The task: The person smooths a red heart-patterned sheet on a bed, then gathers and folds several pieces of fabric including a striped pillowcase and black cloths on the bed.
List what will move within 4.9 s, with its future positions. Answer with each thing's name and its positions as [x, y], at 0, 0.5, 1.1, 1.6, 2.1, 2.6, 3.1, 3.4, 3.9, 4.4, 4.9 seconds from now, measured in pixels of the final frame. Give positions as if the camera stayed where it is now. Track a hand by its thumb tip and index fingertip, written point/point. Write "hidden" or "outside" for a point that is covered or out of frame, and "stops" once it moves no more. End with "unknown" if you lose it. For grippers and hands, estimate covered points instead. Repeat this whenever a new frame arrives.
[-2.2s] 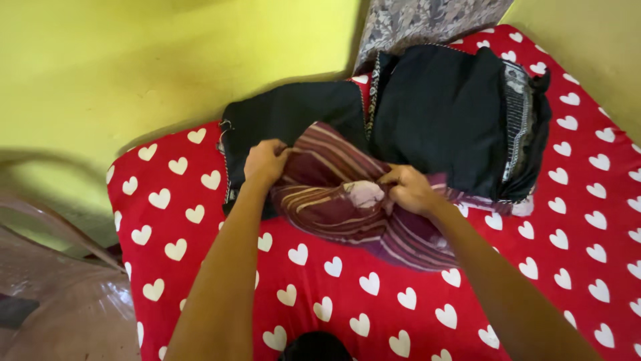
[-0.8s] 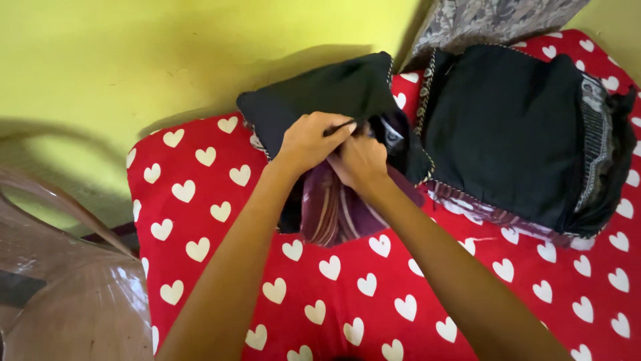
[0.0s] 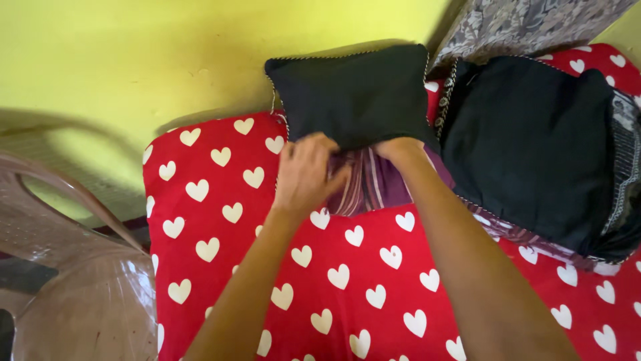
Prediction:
maroon striped cushion insert: [371, 180] [365, 188] [353, 162] [351, 159] [362, 164] [348, 188] [344, 206] [368, 206] [367, 201] [367, 207] [348, 205]
black and white mandala cushion cover: [351, 105] [357, 118] [361, 114] [364, 109] [363, 110] [350, 139] [349, 152] [348, 152] [345, 148] [353, 152] [353, 153]
left hand: [347, 178]/[339, 151] [334, 221]/[350, 181] [360, 211]/[366, 199] [364, 191]/[349, 171] [366, 202]/[366, 194] [348, 257]/[349, 257] [351, 240]/[340, 234] [353, 228]/[370, 187] [342, 208]/[358, 186] [361, 228]/[388, 209] [379, 216]/[411, 200]
right hand: [358, 127]/[371, 103] [391, 196]/[399, 162] [385, 154]/[386, 136] [387, 148]/[391, 137] [380, 174]/[381, 145] [364, 174]/[357, 158] [381, 221]/[369, 192] [373, 255]/[354, 234] [387, 240]/[381, 231] [425, 246]/[416, 236] [453, 247]/[440, 233]

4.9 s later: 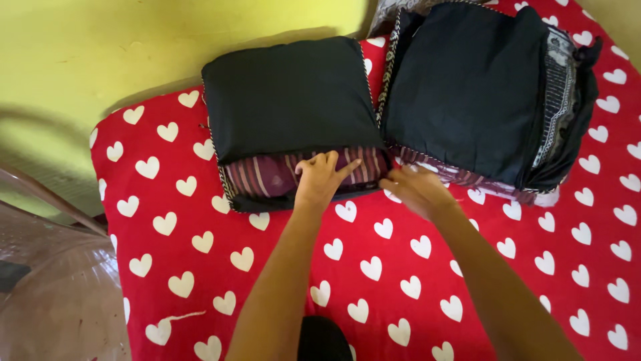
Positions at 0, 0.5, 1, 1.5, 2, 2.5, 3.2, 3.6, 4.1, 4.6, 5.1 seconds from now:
black and white mandala cushion cover: [293, 118] [295, 118] [292, 126] [292, 125] [291, 127] [295, 126] [287, 123] [299, 179] [307, 175] [304, 172] [290, 169]
left hand: [328, 178]/[357, 159] [323, 201]/[317, 190] [256, 182]/[249, 177] [246, 176]/[245, 179] [251, 191]/[257, 179] [269, 207]/[270, 177] [194, 45]/[205, 25] [260, 165]/[226, 114] [290, 239]/[263, 161] [293, 234]/[265, 158] [274, 213]/[256, 152]
right hand: [400, 197]/[387, 186] [368, 158]/[374, 157] [354, 169]/[360, 163] [359, 160]/[355, 155] [356, 175]/[348, 171] [360, 182]/[349, 162] [376, 5]/[368, 3] [320, 137]/[324, 105] [328, 217]/[319, 146] [324, 213]/[317, 147] [319, 205]/[307, 141]

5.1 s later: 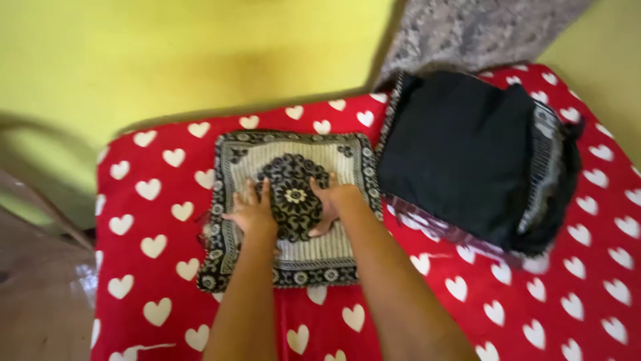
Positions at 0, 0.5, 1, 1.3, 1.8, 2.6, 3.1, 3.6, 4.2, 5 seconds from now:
black and white mandala cushion cover: [293, 201] [306, 200] [308, 201] [305, 204] [289, 203] [287, 203] [279, 204] [275, 204] [280, 210] [284, 205]
left hand: [272, 241]/[263, 180] [284, 259]/[269, 183] [222, 201]/[219, 196] [244, 200]/[229, 212] [153, 203]/[159, 203] [160, 212]/[161, 201] [132, 208]/[136, 201] [173, 203]/[178, 197] [185, 208]/[184, 196] [208, 218]/[203, 216]
right hand: [317, 237]/[312, 175] [311, 216]/[327, 178] [399, 198]/[398, 194] [353, 194]/[360, 184] [397, 174]/[386, 177] [377, 176]/[369, 167] [398, 166]/[395, 158] [365, 172]/[362, 161] [360, 180]/[353, 169] [344, 203]/[361, 199]

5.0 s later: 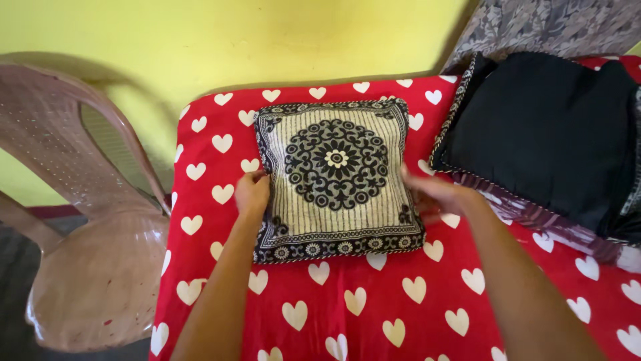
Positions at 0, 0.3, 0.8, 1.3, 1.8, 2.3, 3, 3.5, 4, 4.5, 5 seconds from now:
black and white mandala cushion cover: [337, 172] [336, 174] [354, 176] [356, 175] [324, 173] [327, 175] [321, 178] stops
left hand: [267, 173]/[260, 173] [276, 174]/[271, 186] [278, 200]/[278, 205] [298, 164]/[261, 156] [258, 191]/[267, 195] [187, 146]/[198, 149] [199, 155]/[207, 152] [182, 159]/[196, 154] [222, 165]/[230, 162] [259, 170]/[265, 172] [212, 166]/[218, 164]
right hand: [405, 171]/[418, 175] [398, 221]/[402, 220] [440, 153]/[465, 141] [404, 207]/[401, 202] [394, 174]/[389, 166] [463, 144]/[458, 139] [452, 150]/[441, 154] [464, 143]/[449, 142] [418, 145]/[399, 144] [392, 162]/[375, 160] [432, 160]/[428, 153]

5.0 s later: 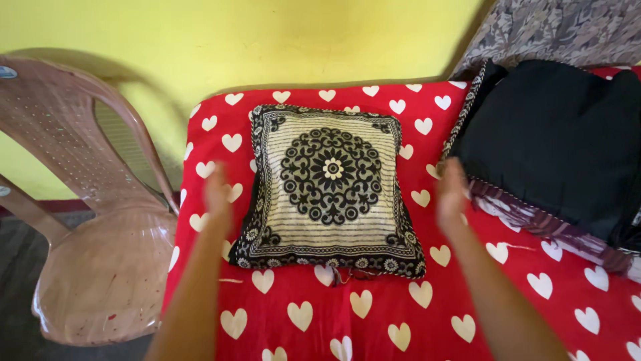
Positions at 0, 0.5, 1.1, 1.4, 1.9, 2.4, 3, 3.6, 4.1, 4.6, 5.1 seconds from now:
left hand: [221, 167]/[227, 165] [189, 147]/[194, 146] [220, 131]/[218, 127] [234, 138]/[230, 132] [197, 138]/[184, 137] [222, 141]/[228, 137] [221, 167]/[225, 162] [227, 174]/[236, 166] [246, 179]/[259, 177] [258, 175]/[247, 170] [289, 111]/[248, 90]
right hand: [443, 168]/[439, 160] [481, 139]/[460, 137] [461, 130]/[434, 129] [437, 138]/[430, 133] [474, 136]/[461, 138] [438, 136]/[424, 132] [443, 158]/[423, 152] [439, 166]/[421, 158] [405, 171]/[380, 166] [407, 170]/[400, 163] [371, 119]/[397, 95]

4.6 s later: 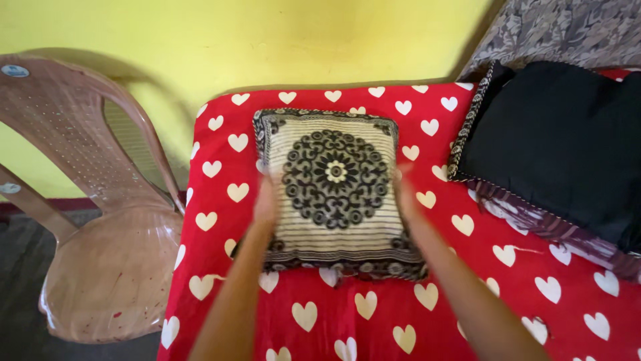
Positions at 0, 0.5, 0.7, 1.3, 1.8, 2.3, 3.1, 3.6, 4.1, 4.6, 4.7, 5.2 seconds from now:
left hand: [264, 173]/[253, 168] [296, 110]/[256, 89] [319, 124]/[289, 88] [319, 145]/[304, 114] [320, 169]/[303, 144] [317, 174]/[297, 147] [325, 128]/[298, 93] [343, 153]/[326, 131] [320, 139]/[303, 116] [286, 143]/[278, 129] [269, 131]/[254, 115] [299, 151]/[287, 132]
right hand: [411, 170]/[404, 163] [377, 119]/[403, 95] [336, 157]/[348, 130] [346, 149]/[356, 127] [335, 155]/[344, 131] [330, 151]/[343, 121] [347, 173]/[358, 151] [371, 142]/[396, 113] [350, 113]/[365, 86] [301, 128]/[313, 94] [293, 162]/[303, 134] [324, 157]/[342, 126]

